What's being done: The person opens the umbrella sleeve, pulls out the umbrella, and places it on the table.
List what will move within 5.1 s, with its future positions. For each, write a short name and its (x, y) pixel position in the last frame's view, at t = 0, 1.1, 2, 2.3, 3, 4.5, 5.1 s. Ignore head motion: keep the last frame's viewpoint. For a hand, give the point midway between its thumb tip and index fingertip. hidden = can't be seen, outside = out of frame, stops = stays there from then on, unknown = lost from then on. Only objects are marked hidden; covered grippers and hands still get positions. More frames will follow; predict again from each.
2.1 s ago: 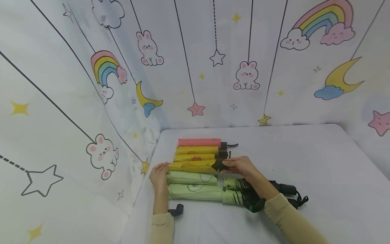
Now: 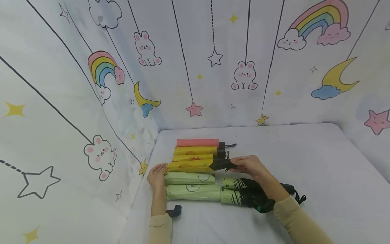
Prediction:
black and yellow folded umbrella: (222, 164) (226, 164) (228, 164) (229, 164) (231, 165) (234, 166) (237, 166)
right hand: (233, 161) (239, 161) (244, 161) (244, 161) (248, 161) (256, 163) (262, 163)

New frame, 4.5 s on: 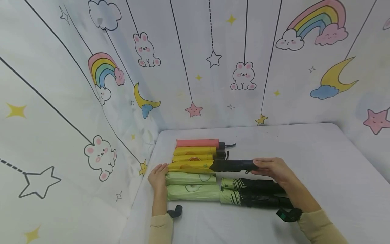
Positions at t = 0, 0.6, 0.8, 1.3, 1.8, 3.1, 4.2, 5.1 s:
black and yellow folded umbrella: (233, 165) (236, 166) (238, 166) (241, 167) (243, 168) (249, 167) (256, 173) (256, 174)
right hand: (255, 163) (261, 163) (263, 163) (266, 165) (268, 165) (279, 166) (289, 170) (287, 174)

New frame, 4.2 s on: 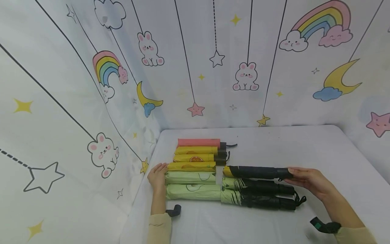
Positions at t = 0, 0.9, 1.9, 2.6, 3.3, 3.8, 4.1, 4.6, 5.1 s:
black and yellow folded umbrella: (257, 173) (258, 174) (248, 172) stops
left hand: (164, 165) (164, 166) (163, 160) (166, 154) (168, 152) (170, 154) stops
right hand: (291, 171) (288, 176) (265, 164) (236, 159) (228, 161) (227, 159) (227, 159) (225, 161) (226, 163)

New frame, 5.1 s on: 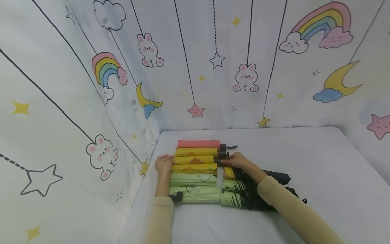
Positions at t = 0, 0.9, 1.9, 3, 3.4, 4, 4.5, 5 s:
right hand: (226, 165) (223, 161) (228, 157) (231, 157) (234, 157) (237, 156) stops

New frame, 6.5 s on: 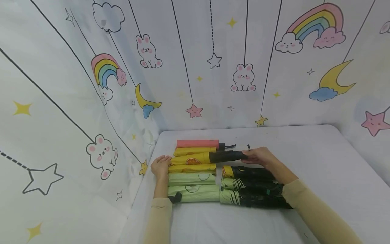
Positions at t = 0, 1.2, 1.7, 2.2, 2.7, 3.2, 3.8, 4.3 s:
black and yellow folded umbrella: (229, 157) (233, 157) (238, 157) (242, 156) (245, 157) (248, 158) (251, 161) (253, 162)
right hand: (245, 153) (255, 153) (259, 154) (264, 154) (270, 155) (276, 157) (279, 160) (281, 161)

